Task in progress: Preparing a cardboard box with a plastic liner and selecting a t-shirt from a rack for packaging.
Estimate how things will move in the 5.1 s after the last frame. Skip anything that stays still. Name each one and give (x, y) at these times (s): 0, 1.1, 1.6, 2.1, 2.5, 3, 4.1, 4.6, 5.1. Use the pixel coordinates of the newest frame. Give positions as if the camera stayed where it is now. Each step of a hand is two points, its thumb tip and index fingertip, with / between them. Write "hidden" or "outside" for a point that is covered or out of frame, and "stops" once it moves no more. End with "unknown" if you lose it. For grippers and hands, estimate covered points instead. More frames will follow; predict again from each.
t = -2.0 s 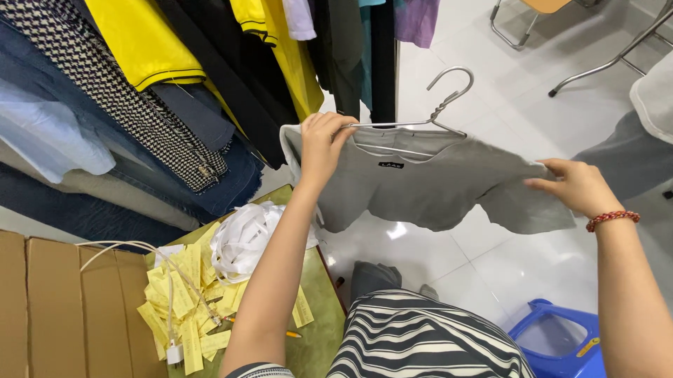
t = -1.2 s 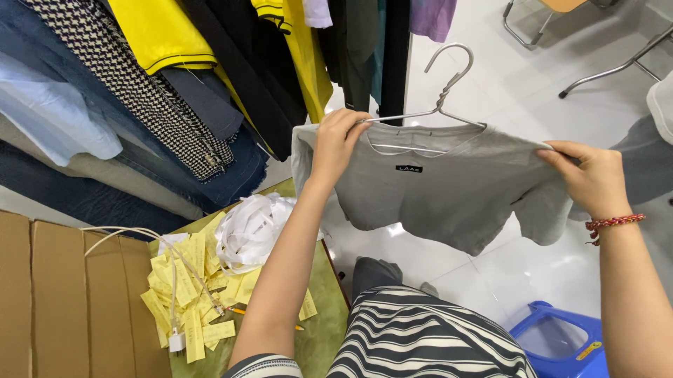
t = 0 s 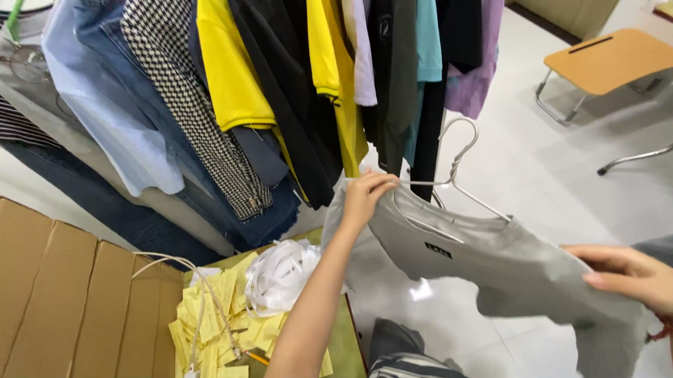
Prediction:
gray t-shirt on a wire hanger: (489, 262) (471, 124) (393, 35) outside (365, 9) (353, 27) hidden hidden hidden
left hand: (395, 182)/(398, 182) (355, 78)/(340, 63) (352, 83)/(344, 89) (353, 85)/(351, 101) (349, 60)/(357, 77) (356, 95)/(345, 89) outside outside outside
right hand: (583, 280)/(550, 262) (548, 119)/(517, 97) (406, 14)/outside outside outside (356, 78)/(355, 66) outside outside outside

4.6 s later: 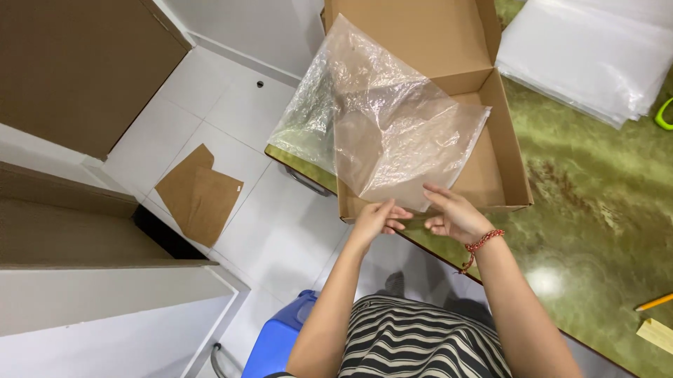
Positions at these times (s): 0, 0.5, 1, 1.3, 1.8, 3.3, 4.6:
clear plastic zip bag: (379, 124) (387, 122) (439, 160) (440, 162) (429, 163) (471, 182) (475, 176)
left hand: (394, 199)/(406, 210) (365, 169)/(367, 162) (315, 163)/(324, 157) (331, 150)/(333, 158) (319, 170)/(318, 175) (582, 111)/(584, 107) (461, 118)/(448, 98)
right hand: (423, 192)/(425, 186) (476, 175)/(472, 166) (544, 231)/(566, 193) (542, 188)/(559, 169) (547, 172)/(545, 165) (583, 135)/(590, 112) (494, 235)/(496, 225)

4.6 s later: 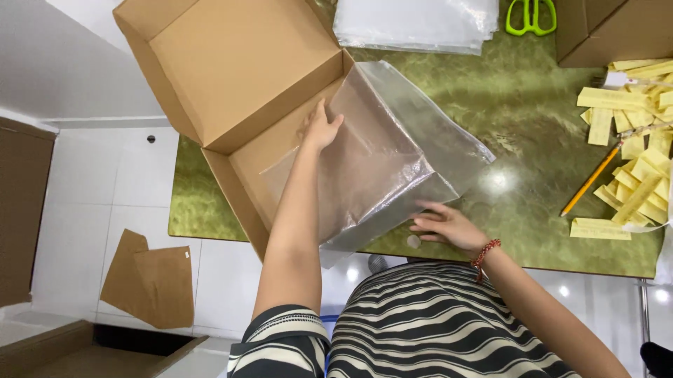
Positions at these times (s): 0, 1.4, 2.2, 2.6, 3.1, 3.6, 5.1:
clear plastic zip bag: (384, 158) (394, 136) (397, 167) (442, 39) (421, 2) outside outside
plain cardboard mailer box: (273, 110) (273, 110) (273, 110) (273, 110) (273, 110) (273, 110) (274, 96)
left hand: (341, 115)/(320, 99) (284, 118)/(250, 59) (318, 168)/(319, 160) (342, 53)/(336, 33) (388, 40)/(386, 31) (405, 69)/(408, 68) (220, 171)/(209, 160)
right hand: (417, 222)/(418, 205) (502, 104)/(527, 56) (459, 212)/(462, 200) (515, 97)/(519, 88) (473, 44)/(473, 40) (468, 57)/(461, 62) outside

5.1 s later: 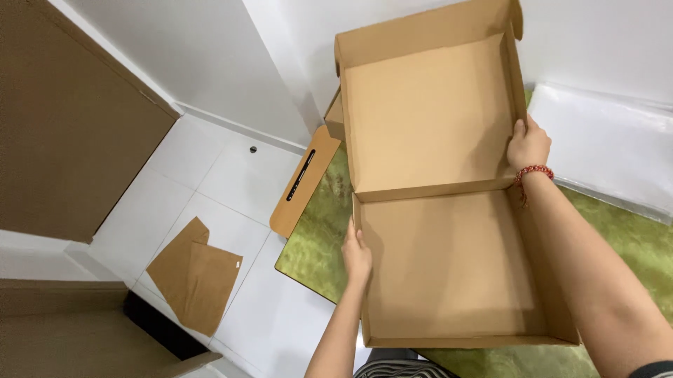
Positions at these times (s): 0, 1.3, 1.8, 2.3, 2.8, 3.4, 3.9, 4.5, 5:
plain cardboard mailer box: (442, 189) (491, 307) (478, 281) (479, 291) (515, 334) outside outside outside outside
left hand: (359, 233)/(351, 217) (340, 290)/(335, 264) (375, 350)/(367, 329) (385, 344)/(367, 318) outside/(378, 338) outside/(403, 348) outside/(433, 363) outside/(448, 377) outside/(417, 344)
right hand: (518, 121)/(523, 114) (663, 330)/outside (610, 361)/(598, 341) (617, 363)/(608, 339) outside/(641, 344) outside outside outside outside

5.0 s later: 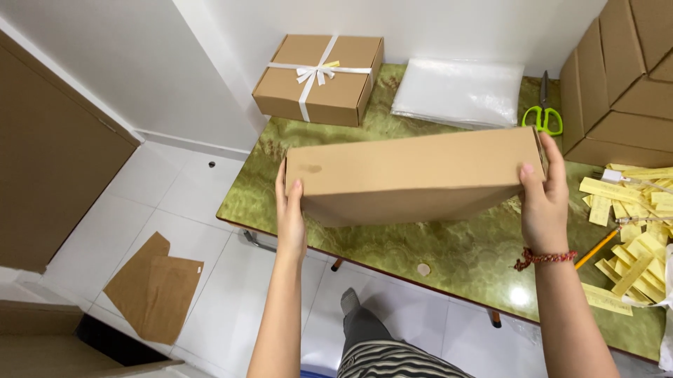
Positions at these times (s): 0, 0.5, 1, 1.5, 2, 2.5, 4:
plain cardboard mailer box: (415, 175) (445, 184) (446, 148) outside hidden hidden hidden
left hand: (297, 180)/(281, 161) (338, 198)/(336, 187) (353, 174)/(341, 171) outside outside outside (411, 225)/(387, 205)
right hand: (527, 166)/(542, 137) (557, 212)/(555, 209) (550, 193)/(558, 191) outside unknown

